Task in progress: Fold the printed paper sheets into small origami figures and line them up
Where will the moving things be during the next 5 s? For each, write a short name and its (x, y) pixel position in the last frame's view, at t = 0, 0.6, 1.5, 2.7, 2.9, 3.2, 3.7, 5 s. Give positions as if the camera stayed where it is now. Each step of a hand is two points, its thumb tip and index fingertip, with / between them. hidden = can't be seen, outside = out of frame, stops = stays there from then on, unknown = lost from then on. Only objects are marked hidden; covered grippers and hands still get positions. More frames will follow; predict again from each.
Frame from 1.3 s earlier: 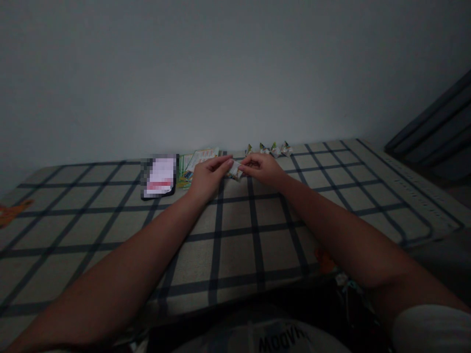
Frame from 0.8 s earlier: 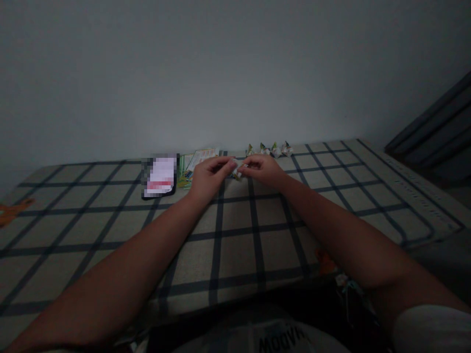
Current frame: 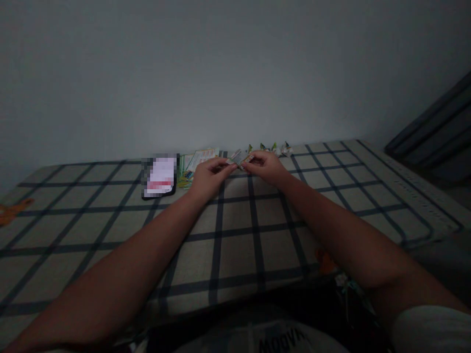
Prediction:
folded printed paper: (238, 160) (240, 164) (241, 173) (241, 176) (243, 174) (243, 173) (242, 174) (237, 166)

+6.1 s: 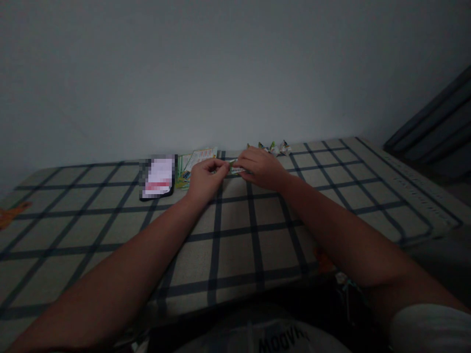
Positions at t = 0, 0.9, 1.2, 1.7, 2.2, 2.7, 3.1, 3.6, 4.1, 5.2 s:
left hand: (228, 165)/(229, 169) (229, 168)/(229, 171) (235, 169)/(234, 162) (235, 167)/(236, 163) (236, 169)/(235, 170) (234, 167)/(231, 171) (236, 167)/(235, 167) (238, 169)/(233, 173) (237, 166)/(235, 169) (233, 163)/(230, 166)

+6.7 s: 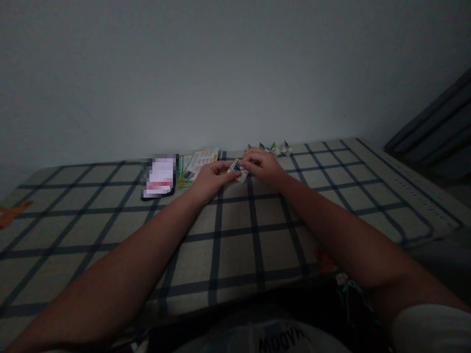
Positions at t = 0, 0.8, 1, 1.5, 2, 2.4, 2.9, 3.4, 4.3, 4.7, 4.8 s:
left hand: (242, 173)/(241, 168) (236, 166)/(234, 162) (236, 167)/(235, 165) (239, 168)/(237, 160) (232, 162)/(232, 167) (232, 165)/(230, 171) (235, 166)/(233, 169) (234, 164)/(234, 166) stops
right hand: (238, 164)/(243, 169) (242, 156)/(244, 162) (242, 155)/(244, 161) (240, 159)/(243, 165) (240, 160)/(240, 158) (239, 163)/(240, 164) (240, 165)/(241, 166) (239, 165)/(236, 163) (239, 169)/(241, 168) (240, 165)/(238, 157) (241, 165)/(238, 157)

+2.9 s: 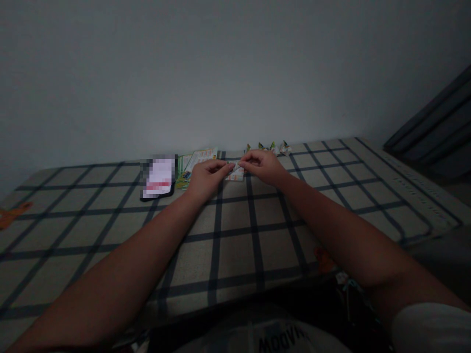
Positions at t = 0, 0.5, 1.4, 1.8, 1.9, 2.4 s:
right hand: (239, 165)/(240, 166) (238, 165)/(235, 163) (239, 169)/(241, 168) (240, 165)/(237, 157) (240, 165)/(237, 157) (240, 169)/(236, 164)

